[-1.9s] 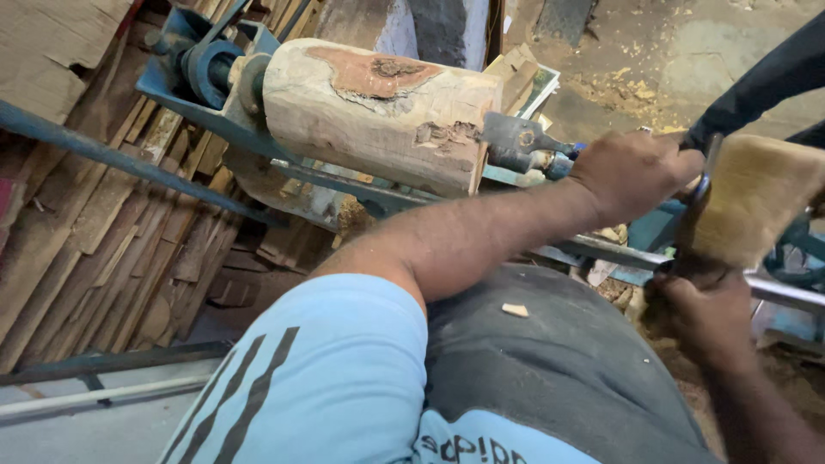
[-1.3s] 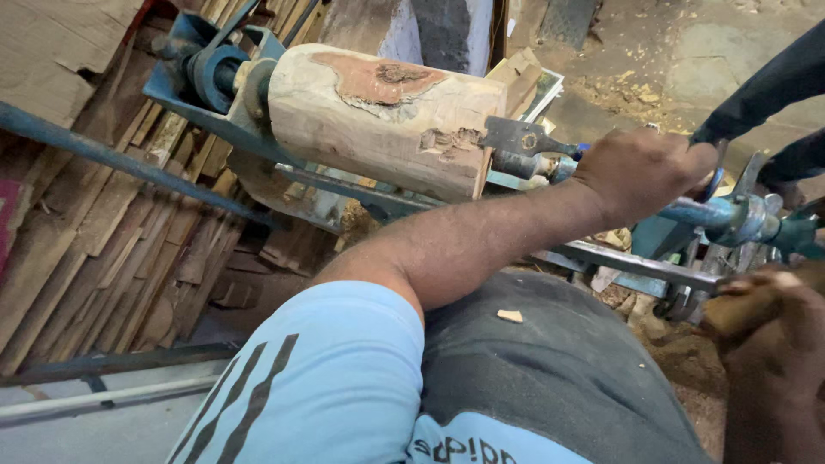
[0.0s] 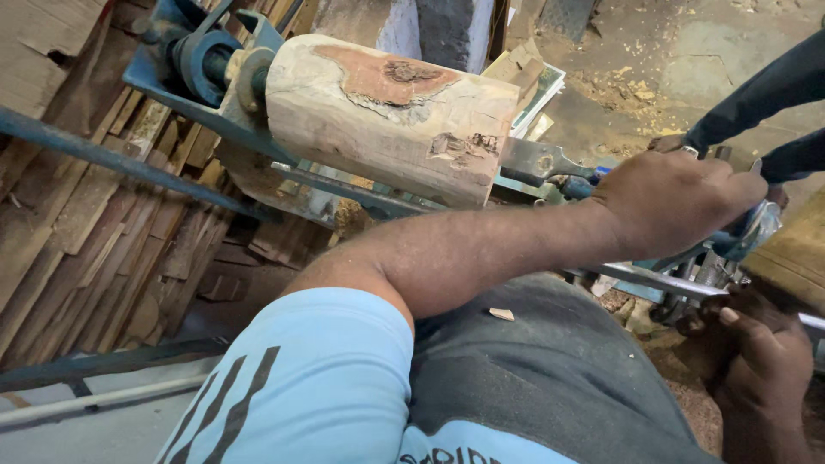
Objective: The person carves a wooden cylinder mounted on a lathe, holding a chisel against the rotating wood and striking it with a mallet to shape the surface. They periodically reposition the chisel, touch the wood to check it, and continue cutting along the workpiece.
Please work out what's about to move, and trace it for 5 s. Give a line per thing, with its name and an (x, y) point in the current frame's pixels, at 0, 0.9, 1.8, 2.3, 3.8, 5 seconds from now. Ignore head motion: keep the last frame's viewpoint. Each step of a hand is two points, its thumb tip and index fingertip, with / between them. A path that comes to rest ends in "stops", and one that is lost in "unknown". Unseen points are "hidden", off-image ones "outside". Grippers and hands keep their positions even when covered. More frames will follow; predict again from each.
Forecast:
wide flat chisel: (598, 174) (600, 162) (593, 151) (590, 146) (575, 182) (587, 162)
wooden mallet: (780, 277) (793, 278) (795, 246) (812, 284) (759, 256) (753, 273)
left hand: (743, 199)/(754, 185) (758, 184)/(752, 183) (748, 170)/(744, 151) (732, 163)/(728, 152) (686, 213)/(698, 191) (722, 189)/(721, 180)
right hand: (732, 323)/(736, 303) (751, 308)/(727, 301) (742, 315)/(741, 308) (745, 302)/(748, 289) (696, 307)/(700, 309) (691, 323)/(688, 315)

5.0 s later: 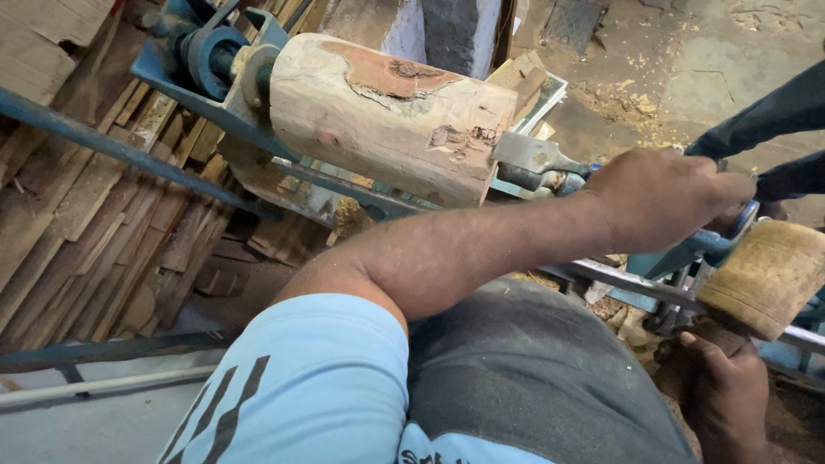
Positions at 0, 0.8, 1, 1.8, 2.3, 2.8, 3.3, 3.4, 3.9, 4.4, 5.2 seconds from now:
wide flat chisel: (590, 171) (592, 158) (590, 157) (579, 154) (580, 151) (572, 145) (566, 139) (568, 139) (566, 139) (566, 135) (561, 132)
wooden mallet: (754, 290) (779, 259) (780, 247) (796, 244) (793, 342) (788, 206) (801, 200) (795, 308) (793, 309) (812, 301) (807, 304)
left hand: (726, 204)/(725, 195) (721, 188)/(724, 174) (725, 185)/(720, 168) (692, 186)/(690, 180) (707, 179)/(707, 173) (700, 174)/(706, 161) (682, 172)/(688, 159) (678, 170)/(689, 157) (667, 167)/(679, 153) (672, 169)/(678, 150) (655, 158)/(663, 143)
right hand: (690, 339)/(687, 330) (690, 318)/(697, 304) (694, 307)/(694, 299) (704, 281)/(721, 279) (779, 313)/(774, 316) (733, 275)/(734, 283) (725, 268)/(729, 274) (774, 266)/(777, 270) (764, 266)/(768, 269) (749, 264)/(758, 265) (750, 264)/(762, 262)

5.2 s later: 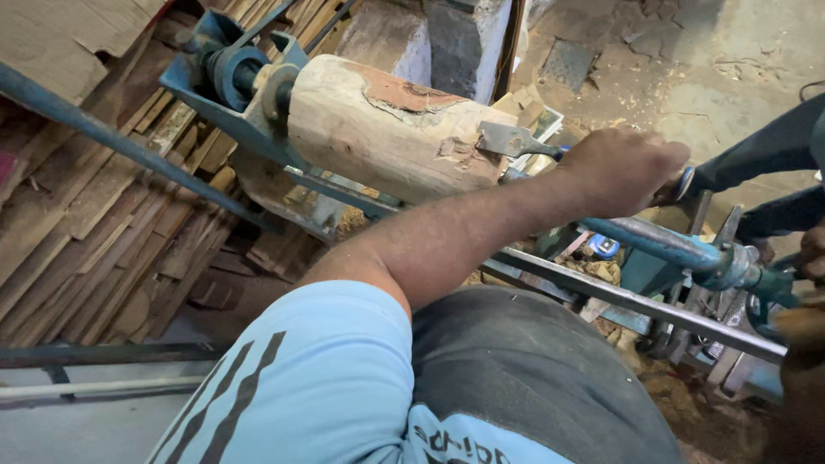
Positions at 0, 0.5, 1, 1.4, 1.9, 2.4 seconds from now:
wide flat chisel: (562, 153) (563, 153) (563, 153) (565, 165) (566, 182) (565, 189)
wooden mallet: (806, 329) (799, 317) (808, 306) (773, 376) (762, 312) (760, 319)
right hand: (748, 287)/(760, 287) (734, 284)/(740, 277) (743, 342)/(744, 332) (703, 410)/(701, 401) (702, 364)/(700, 348) (701, 366)/(703, 348)

